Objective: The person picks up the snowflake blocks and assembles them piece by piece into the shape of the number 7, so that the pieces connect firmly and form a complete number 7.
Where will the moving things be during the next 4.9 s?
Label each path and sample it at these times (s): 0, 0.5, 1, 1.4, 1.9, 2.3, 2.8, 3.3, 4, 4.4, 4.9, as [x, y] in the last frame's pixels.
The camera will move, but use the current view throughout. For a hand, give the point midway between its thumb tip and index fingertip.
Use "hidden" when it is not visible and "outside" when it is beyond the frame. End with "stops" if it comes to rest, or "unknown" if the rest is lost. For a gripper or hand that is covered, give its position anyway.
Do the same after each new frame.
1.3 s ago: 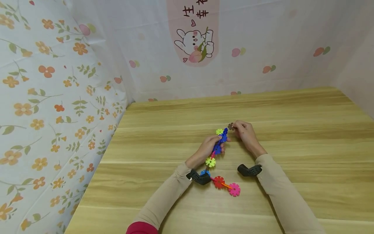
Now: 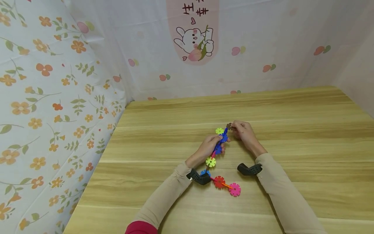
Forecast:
multicolored snowflake block chain: [213, 155] [214, 155] [214, 156] [214, 156] [214, 158] [215, 159] [216, 160] [217, 163] [216, 166] stops
brown snowflake block: [229, 126] [229, 126] [229, 126] [228, 127] [228, 128] [228, 131] [229, 130] [228, 131] [225, 132] stops
right hand: [235, 126] [235, 127] [235, 128] [235, 129] [235, 130] [234, 131] [233, 131] [231, 132] [227, 127] [225, 128] [228, 130]

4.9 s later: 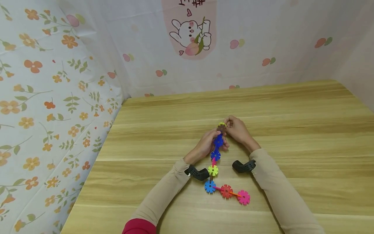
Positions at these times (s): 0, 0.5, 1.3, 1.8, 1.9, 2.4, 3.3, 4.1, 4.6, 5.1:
multicolored snowflake block chain: [214, 162] [214, 163] [214, 162] [214, 162] [214, 161] [213, 161] [214, 156] [215, 138] [232, 139] [241, 134]
brown snowflake block: [222, 129] [222, 129] [222, 128] [222, 129] [222, 129] [220, 129] [223, 125] [249, 131] [261, 165] [260, 166]
yellow snowflake block: [221, 124] [225, 119] [226, 121] [225, 121] [224, 122] [222, 123] [227, 119] [256, 130] [269, 172] [266, 172]
right hand: [226, 126] [228, 119] [229, 122] [228, 122] [228, 122] [224, 123] [230, 119] [259, 132] [275, 178] [271, 183]

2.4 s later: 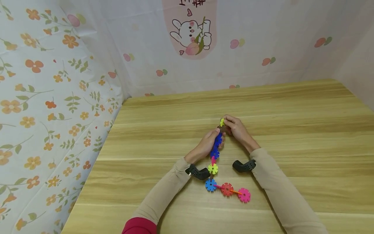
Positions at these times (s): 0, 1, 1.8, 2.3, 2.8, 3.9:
multicolored snowflake block chain: [213, 161] [214, 156] [215, 138] [232, 138] [241, 134] [242, 129]
brown snowflake block: [220, 128] [223, 125] [249, 131] [261, 165] [260, 165] [252, 162]
yellow snowflake block: [222, 122] [227, 119] [255, 129] [269, 170] [265, 171] [257, 167]
right hand: [225, 122] [230, 119] [259, 131] [275, 177] [271, 182] [263, 177]

